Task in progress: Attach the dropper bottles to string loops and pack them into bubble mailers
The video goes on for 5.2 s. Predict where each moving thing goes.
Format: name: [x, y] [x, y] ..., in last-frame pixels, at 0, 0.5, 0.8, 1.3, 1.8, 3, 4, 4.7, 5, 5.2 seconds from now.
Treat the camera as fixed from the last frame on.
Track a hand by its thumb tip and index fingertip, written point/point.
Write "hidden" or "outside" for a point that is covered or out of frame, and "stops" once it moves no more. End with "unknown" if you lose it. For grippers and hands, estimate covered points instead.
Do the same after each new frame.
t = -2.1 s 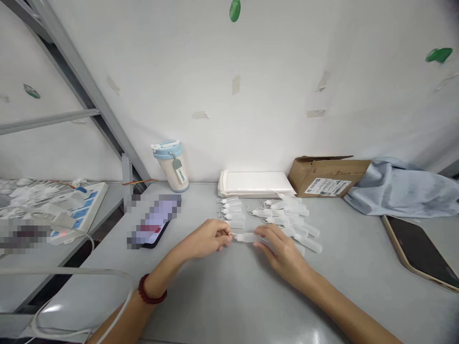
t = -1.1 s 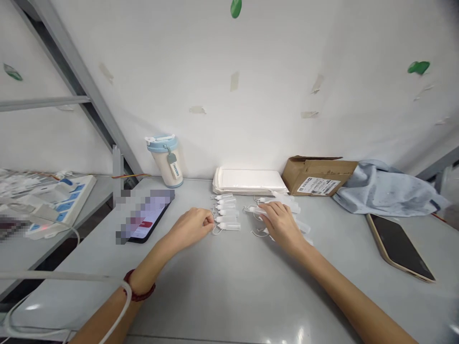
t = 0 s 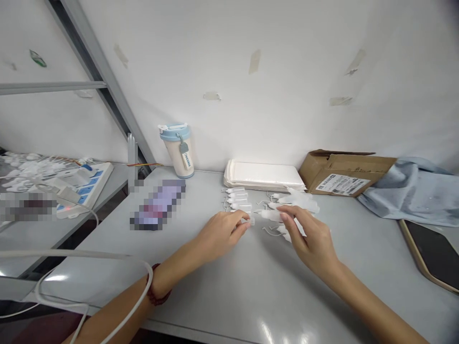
translucent dropper bottle with white cap: [271, 215] [270, 218] [272, 218] [271, 220] [275, 219] [275, 223] [272, 234] [276, 223] [274, 226] [274, 231]
left hand: [248, 224]/[250, 224] [250, 220]/[253, 233] [250, 220]/[254, 229] [249, 220]/[255, 228] [249, 219]/[255, 229] [249, 224]/[251, 237] [253, 241]/[247, 260] [255, 234]/[257, 228] [255, 227]/[254, 237] [256, 233]/[252, 245]
right hand: [284, 216]/[277, 211] [281, 220]/[274, 216] [283, 216]/[275, 216] [284, 217]/[275, 218] [286, 217]/[278, 217] [285, 218]/[279, 225] [277, 220]/[274, 238] [281, 213]/[285, 234] [279, 217]/[277, 234] [280, 221]/[271, 232]

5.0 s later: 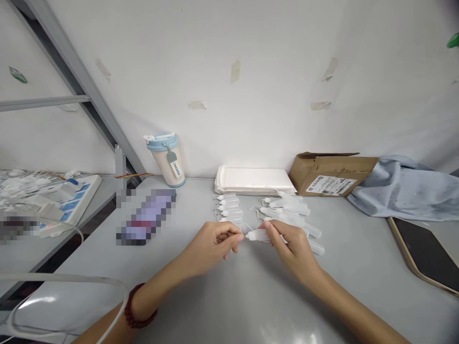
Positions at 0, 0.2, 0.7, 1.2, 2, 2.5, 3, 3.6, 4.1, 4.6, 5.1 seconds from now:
translucent dropper bottle with white cap: [258, 235] [259, 240] [241, 235] [238, 240] [242, 238] stops
translucent dropper bottle with white cap: hidden hidden hidden [267, 212] [261, 218] [255, 228] [254, 229] [252, 232] [250, 235] [251, 232] [231, 217]
left hand: [243, 237]/[243, 247] [244, 243]/[241, 255] [226, 233]/[220, 244] [227, 238]/[218, 244] [234, 225]/[234, 216] [237, 229]/[238, 236] [237, 226]/[240, 233] [240, 231]/[242, 239] [242, 235]/[240, 244] [241, 233]/[241, 237] [222, 209]/[219, 221]
right hand: [266, 224]/[266, 242] [268, 228]/[260, 240] [268, 220]/[263, 212] [261, 229]/[262, 221] [268, 225]/[260, 225] [270, 232]/[257, 238] [269, 235]/[256, 242] [270, 237]/[257, 245] [269, 242]/[254, 249] [267, 239]/[255, 245] [259, 237]/[250, 231]

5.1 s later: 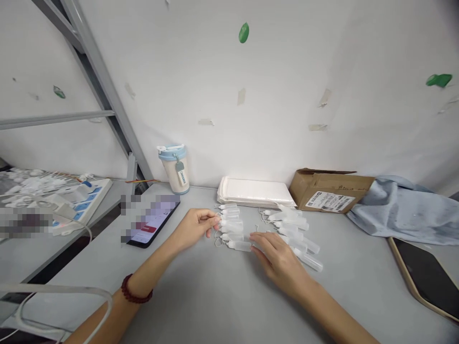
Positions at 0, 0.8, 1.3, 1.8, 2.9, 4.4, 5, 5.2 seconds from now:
translucent dropper bottle with white cap: [240, 246] [240, 246] [224, 263] [228, 254] [231, 257] stops
translucent dropper bottle with white cap: [232, 226] [236, 234] [227, 245] stops
translucent dropper bottle with white cap: hidden hidden hidden hidden [272, 231] [256, 249] [253, 251] [253, 253]
left hand: [223, 218]/[219, 229] [228, 225]/[227, 232] [214, 261]/[212, 264] [219, 252]/[212, 251] [237, 252]/[232, 249] [240, 243]/[241, 248] [240, 247]/[242, 254] [241, 248]/[244, 257]
right hand: [257, 248]/[249, 242] [250, 251]/[245, 247] [240, 273]/[233, 272] [248, 259]/[238, 254] [273, 233]/[268, 230] [256, 239]/[250, 247] [253, 243]/[249, 250] [253, 243]/[248, 251]

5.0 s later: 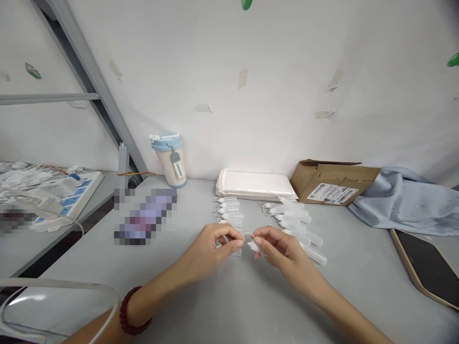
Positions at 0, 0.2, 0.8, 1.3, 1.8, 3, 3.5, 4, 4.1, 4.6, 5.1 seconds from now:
translucent dropper bottle with white cap: [256, 247] [256, 249] [255, 247] [254, 247] [231, 210] hidden hidden hidden hidden hidden hidden
translucent dropper bottle with white cap: hidden hidden hidden hidden hidden [274, 239] [268, 241] [263, 245] stops
left hand: [242, 242]/[244, 249] [243, 243]/[246, 252] [247, 250]/[251, 245] [242, 243]/[241, 252] [219, 208]/[220, 209] [232, 224]/[235, 222] [242, 235]/[238, 248] [244, 236]/[241, 251] stops
right hand: [256, 237]/[251, 245] [256, 238]/[250, 246] [257, 237]/[251, 243] [257, 241]/[251, 237] [287, 223]/[284, 225] [272, 241]/[269, 240] [268, 237]/[262, 244] [264, 243]/[258, 249] stops

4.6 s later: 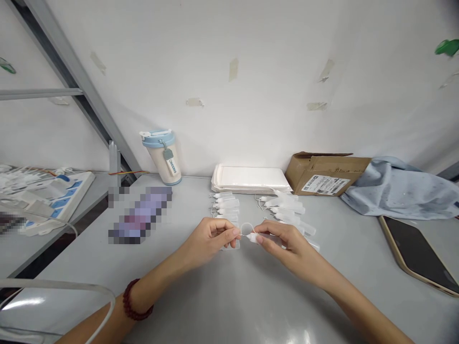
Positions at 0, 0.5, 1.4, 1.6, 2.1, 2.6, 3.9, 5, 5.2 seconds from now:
translucent dropper bottle with white cap: [257, 238] [257, 238] [255, 239] [253, 238] [251, 240] [249, 241] [229, 212] stops
translucent dropper bottle with white cap: hidden hidden hidden hidden hidden hidden [272, 244] [255, 239] [254, 242]
left hand: [240, 230]/[237, 244] [239, 228]/[237, 245] [239, 230]/[237, 244] [240, 231]/[236, 245] [239, 231]/[237, 248] [236, 228]/[235, 249] [216, 213]/[216, 220] [239, 231]/[238, 244] [240, 231]/[237, 248]
right hand: [258, 236]/[251, 243] [258, 235]/[254, 243] [255, 236]/[247, 240] [254, 237]/[246, 241] [251, 242]/[242, 242] [250, 241]/[245, 236] [273, 245]/[282, 253] [261, 246]/[256, 241] [259, 249]/[254, 244]

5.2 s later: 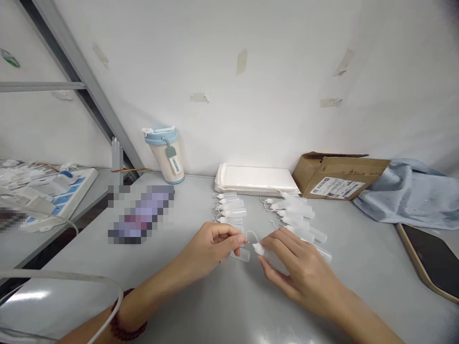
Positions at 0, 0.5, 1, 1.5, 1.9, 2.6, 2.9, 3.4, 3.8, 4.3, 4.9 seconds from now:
translucent dropper bottle with white cap: [262, 250] [262, 252] [261, 253] [260, 241] [260, 245] [259, 244] [259, 247] [259, 246] [260, 242] [240, 223] [234, 224]
left hand: [246, 236]/[242, 255] [246, 239]/[245, 255] [248, 243]/[245, 257] [243, 235]/[239, 250] [245, 239]/[240, 258] [243, 239]/[242, 250] [244, 241]/[241, 253] [244, 239]/[241, 252] [245, 236]/[244, 247] [227, 216]/[225, 226] [219, 220]/[219, 228]
right hand: [266, 257]/[261, 252] [267, 258]/[262, 258] [266, 256]/[258, 255] [266, 249]/[263, 239] [266, 252]/[260, 241] [264, 251]/[258, 240] [265, 253]/[257, 243] [265, 253]/[258, 241] [265, 248]/[259, 237] [277, 230]/[274, 226] [297, 226]/[290, 227]

